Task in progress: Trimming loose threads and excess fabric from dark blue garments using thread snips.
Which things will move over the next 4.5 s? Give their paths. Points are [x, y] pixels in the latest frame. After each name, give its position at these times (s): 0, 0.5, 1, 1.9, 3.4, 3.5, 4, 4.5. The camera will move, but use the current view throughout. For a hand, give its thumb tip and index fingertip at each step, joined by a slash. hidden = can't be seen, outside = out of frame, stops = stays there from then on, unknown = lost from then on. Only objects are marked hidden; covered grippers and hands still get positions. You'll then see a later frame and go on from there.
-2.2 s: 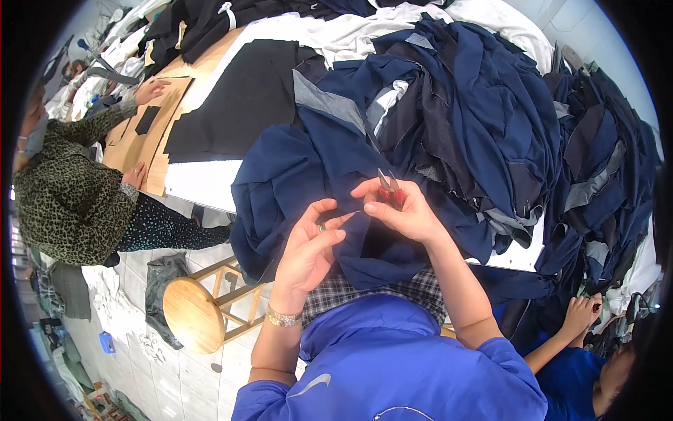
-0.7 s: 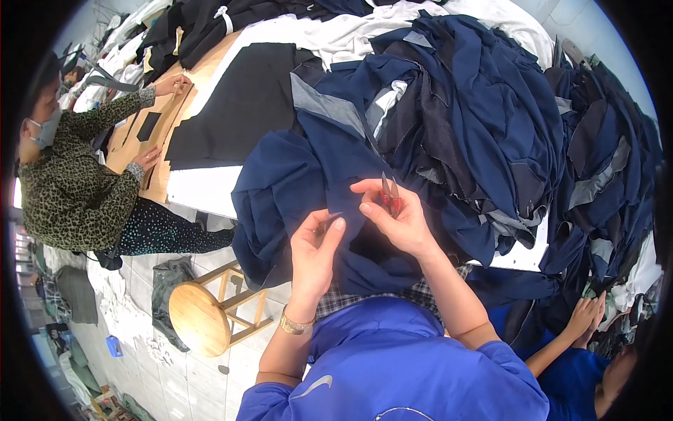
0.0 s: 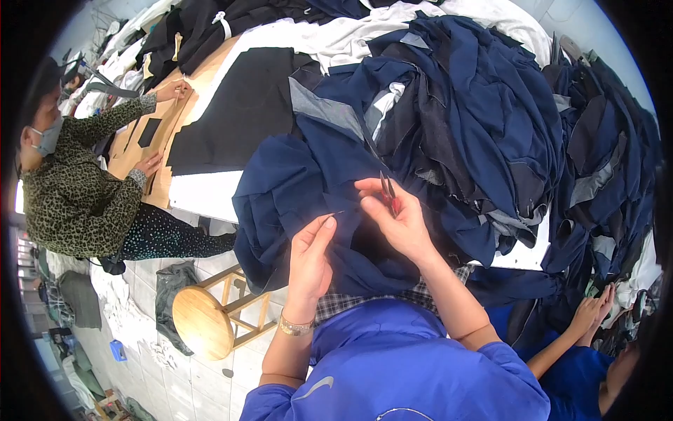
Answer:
red-handled thread snips: [390, 196] [358, 219] [358, 217] [377, 212] [382, 205] [383, 205] [381, 200] [391, 189]
left hand: [330, 224]/[338, 214] [332, 224]/[341, 215] [332, 226]/[343, 218] [332, 225]/[341, 213] [341, 230]/[329, 199] [337, 228]/[330, 204] [344, 228]/[348, 221] [340, 228]/[343, 214]
right hand: [365, 200]/[358, 186] [362, 226]/[350, 207] [360, 224]/[348, 204] [370, 219]/[363, 206] [357, 215]/[356, 219] [360, 212]/[358, 218] [358, 205]/[360, 217] [367, 190]/[372, 203]

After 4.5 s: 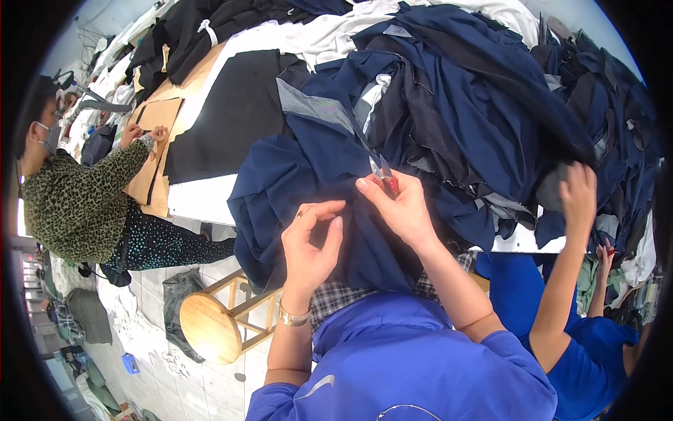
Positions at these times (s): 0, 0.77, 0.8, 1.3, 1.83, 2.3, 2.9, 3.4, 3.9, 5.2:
red-handled thread snips: [385, 179] [379, 180] [378, 180] [387, 214] [384, 208] [380, 219] [381, 216] [421, 231] [596, 225] [610, 234]
navy garment with grey trim: [316, 181] [314, 181] [314, 181] [314, 185] [319, 186] [319, 186] [320, 187] [323, 191] [363, 202] [364, 117]
left hand: [336, 221]/[339, 207] [338, 217]/[347, 212] [338, 217]/[347, 212] [336, 217]/[345, 215] [343, 223]/[349, 220] [346, 224]/[352, 219] [353, 224]/[357, 220] [365, 257]/[362, 252] [294, 206]/[273, 192] unknown
right hand: [360, 181]/[367, 194] [356, 185]/[365, 197] [356, 185]/[365, 197] [358, 222]/[367, 212] [361, 220]/[363, 222] [370, 225]/[369, 213] [373, 220]/[374, 211] [398, 252]/[402, 242] [582, 235]/[582, 222] [601, 242]/[598, 232]

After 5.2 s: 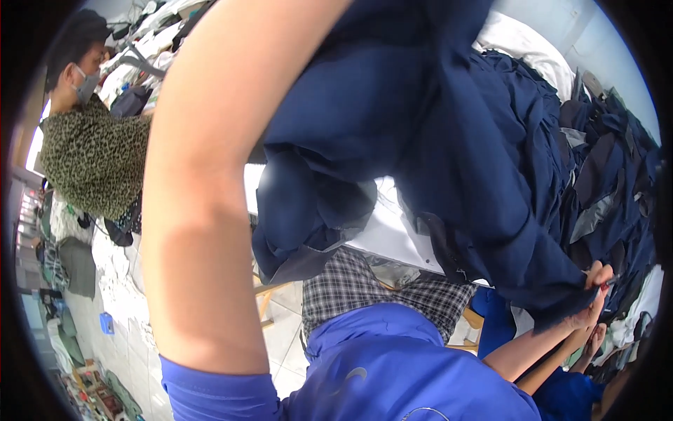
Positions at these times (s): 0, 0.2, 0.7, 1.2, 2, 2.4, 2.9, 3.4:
red-handled thread snips: [607, 284] [602, 304] [466, 210] [595, 101] [629, 105] [636, 113] [602, 235] [559, 261]
navy garment with grey trim: [410, 137] [400, 181] [390, 213] [416, 188] [457, 144] [466, 204] [485, 214] [491, 230]
right hand: [597, 290]/[596, 282] [593, 310]/[595, 298] [433, 226]/[436, 186] [567, 73]/[569, 75] [619, 85]/[620, 92] [625, 93]/[624, 97] [582, 245]/[592, 220] [549, 272]/[543, 270]

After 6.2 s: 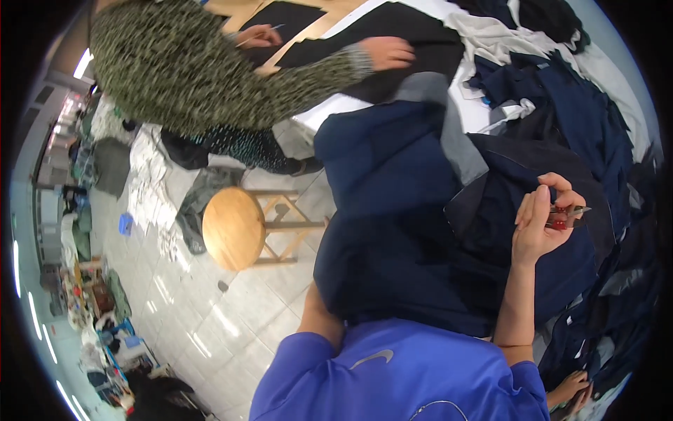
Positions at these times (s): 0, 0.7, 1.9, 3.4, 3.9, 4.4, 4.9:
red-handled thread snips: [563, 217] [580, 255] [575, 271] [516, 209] [517, 207] [517, 201] [519, 209]
navy garment with grey trim: [431, 226] [489, 207] [535, 232] [528, 212] [530, 210] stops
left hand: [348, 36]/[349, 44] [398, 139]/[395, 122] [525, 210]/[521, 205] [504, 192]/[511, 195] [503, 193]/[509, 197] [507, 198]/[512, 193] [505, 201]/[511, 198]
right hand: [544, 188]/[560, 200] [574, 231]/[577, 241] [566, 249]/[570, 251] [514, 213]/[519, 195] [514, 212]/[518, 193] [519, 208]/[519, 188] [524, 210]/[523, 190]

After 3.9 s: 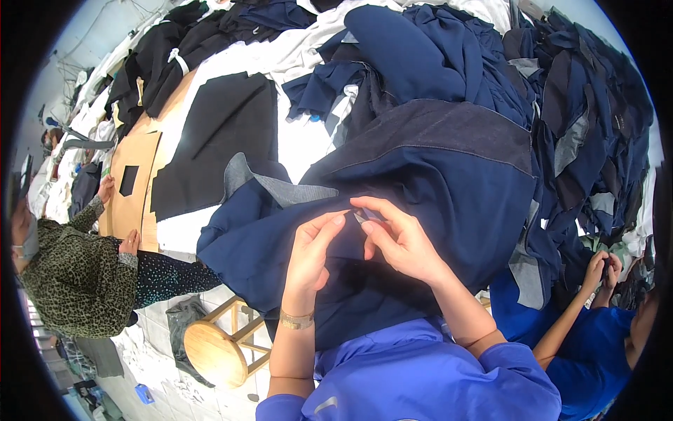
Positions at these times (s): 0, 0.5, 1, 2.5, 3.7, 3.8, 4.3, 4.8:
red-handled thread snips: [365, 219] [359, 216] [370, 217] [374, 232] stops
right hand: [366, 227]/[355, 203] [366, 222]/[351, 199] [374, 215]/[358, 193] stops

